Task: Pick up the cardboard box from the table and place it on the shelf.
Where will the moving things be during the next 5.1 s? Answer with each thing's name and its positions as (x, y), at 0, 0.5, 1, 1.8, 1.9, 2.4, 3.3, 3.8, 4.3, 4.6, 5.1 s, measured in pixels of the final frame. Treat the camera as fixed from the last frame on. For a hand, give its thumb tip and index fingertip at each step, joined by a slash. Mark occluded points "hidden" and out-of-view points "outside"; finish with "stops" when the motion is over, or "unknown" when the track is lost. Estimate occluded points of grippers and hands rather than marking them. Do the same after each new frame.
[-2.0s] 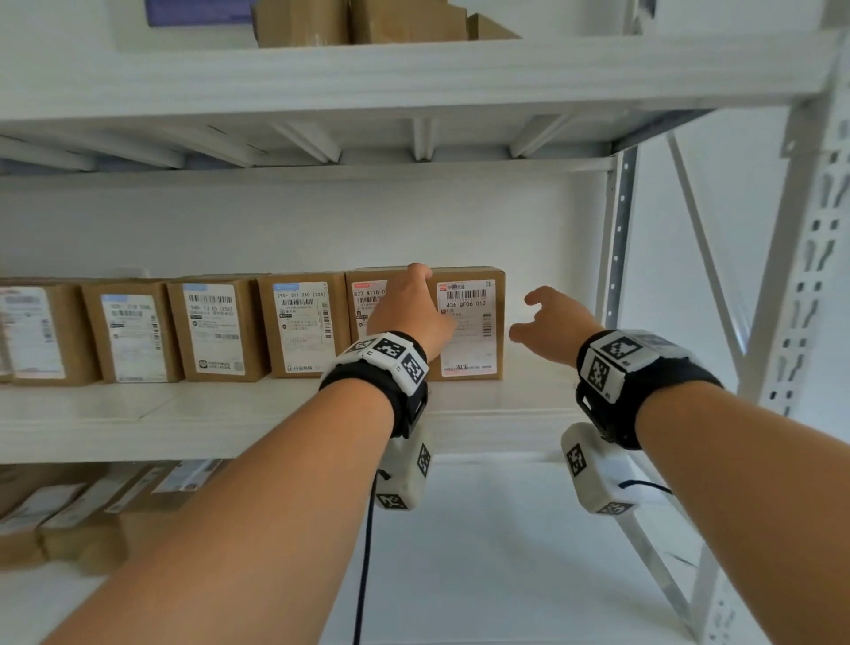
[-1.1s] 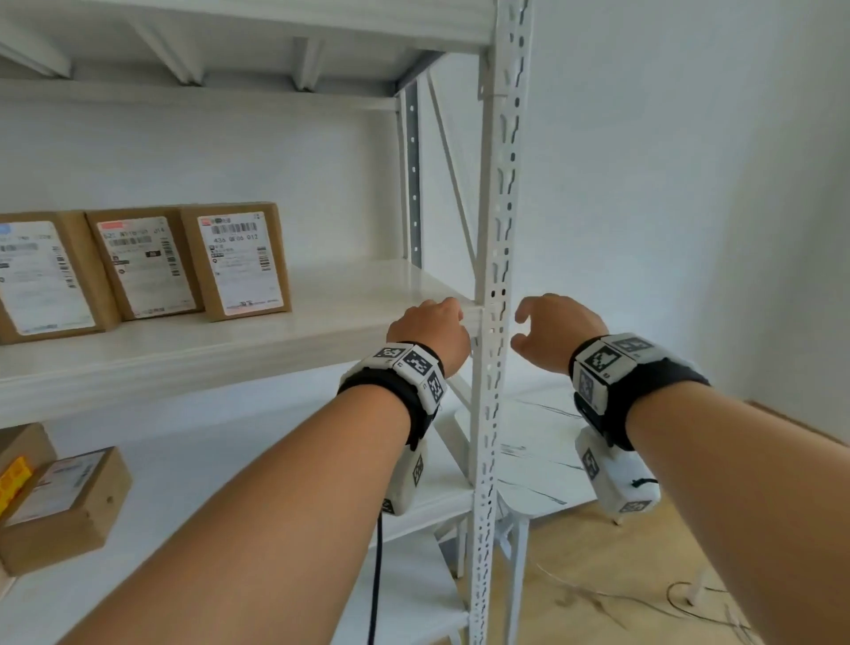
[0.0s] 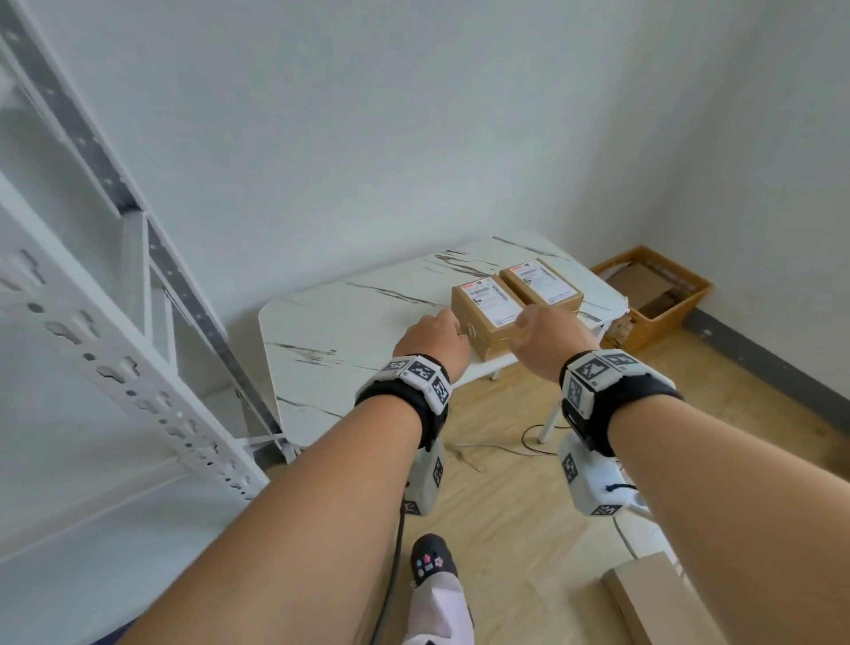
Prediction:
small cardboard box with white shipping label: (487, 315) (487, 315) (489, 319) (470, 326) (471, 325) (460, 314) (307, 420) outside outside outside outside
left hand: (460, 329)/(455, 324) (464, 285)/(456, 285) (469, 297)/(452, 293) (458, 291)/(448, 313) (456, 284)/(436, 307) (449, 276)/(420, 297) (267, 372)/(263, 392) outside unknown
right hand: (519, 335)/(517, 325) (508, 294)/(510, 285) (501, 293)/(503, 282) (470, 296)/(487, 296) (465, 290)/(485, 295) (460, 277)/(476, 287) (302, 368)/(326, 373) outside unknown

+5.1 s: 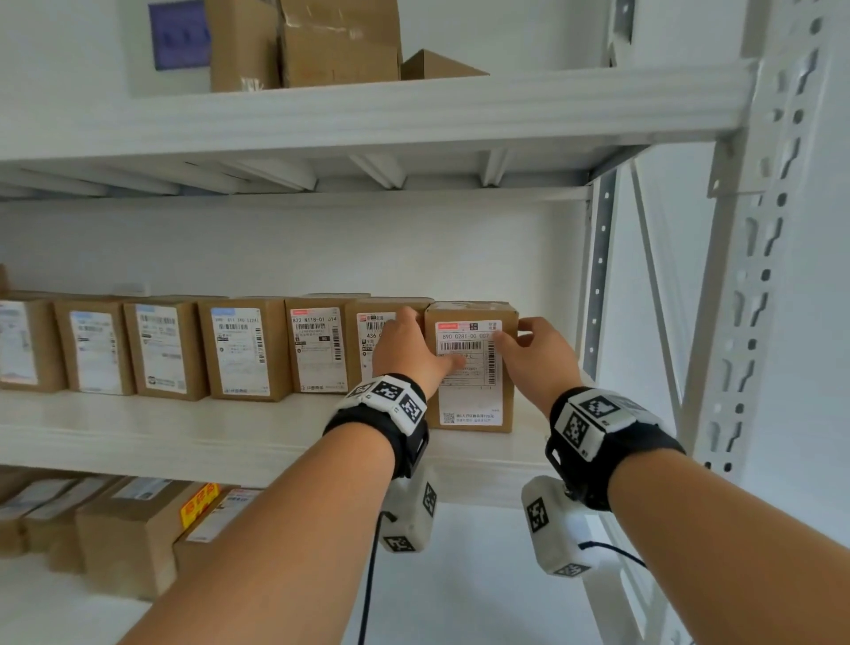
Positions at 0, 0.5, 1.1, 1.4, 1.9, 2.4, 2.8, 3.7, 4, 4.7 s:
left hand: (465, 358)/(425, 327) (440, 344)/(414, 330) (548, 507)/(553, 445) (701, 586)/(696, 521) outside outside outside outside outside outside
right hand: (499, 328)/(512, 322) (501, 342)/(526, 327) (662, 516)/(651, 468) (839, 611)/(811, 553) outside outside outside outside outside outside

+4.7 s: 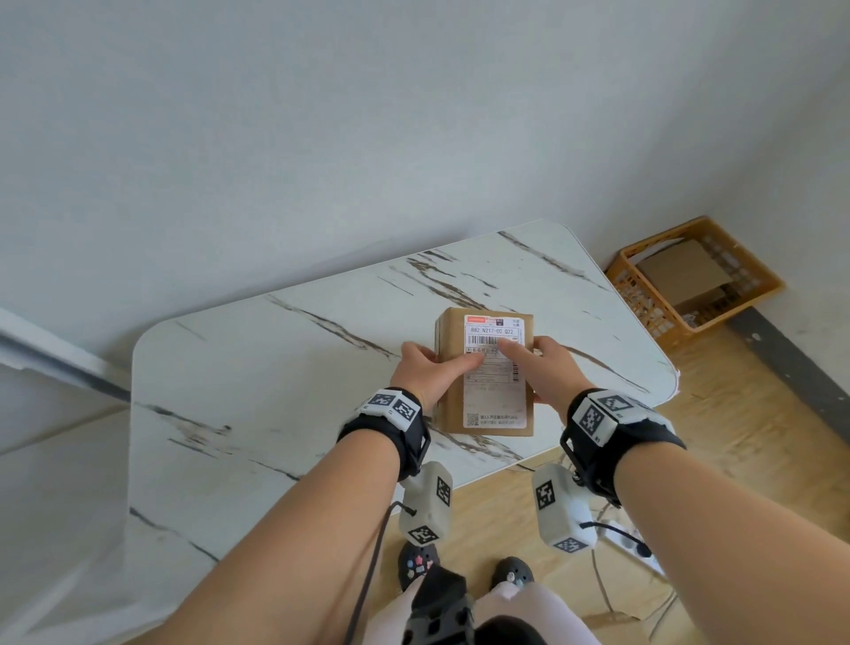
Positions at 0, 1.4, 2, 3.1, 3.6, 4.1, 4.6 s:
small cardboard box with white shipping label: (486, 371) outside hidden hidden hidden hidden hidden
left hand: (478, 355)/(434, 357) outside unknown
right hand: (499, 337)/(516, 344) outside unknown

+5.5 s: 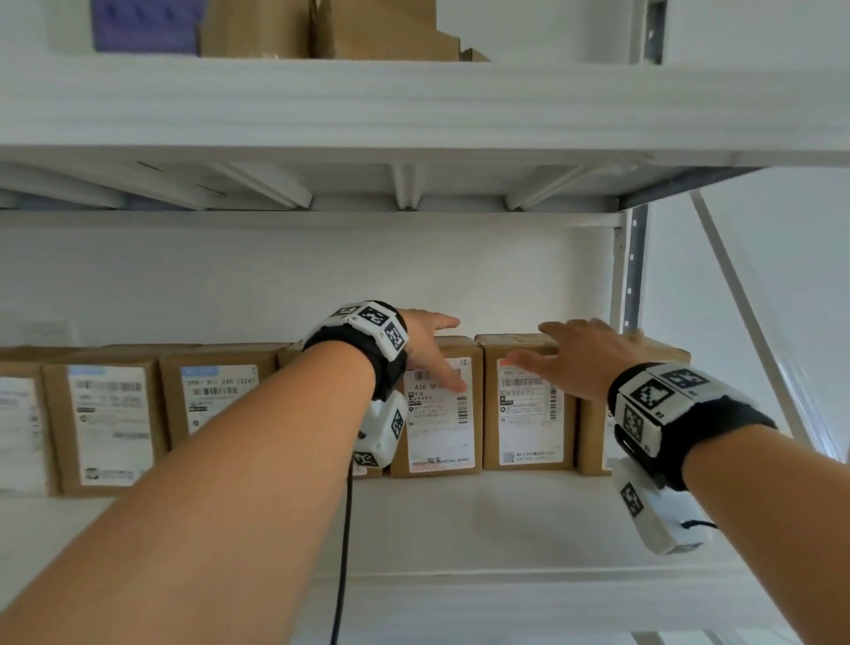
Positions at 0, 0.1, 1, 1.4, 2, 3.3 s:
left hand: (463, 391)/(457, 323) (438, 375)/(434, 311) (199, 391)/(238, 315) outside/(46, 339) outside outside
right hand: (507, 351)/(538, 338) (479, 336)/(504, 313) (271, 356)/(299, 321) (88, 382)/(119, 334) outside/(17, 326) outside

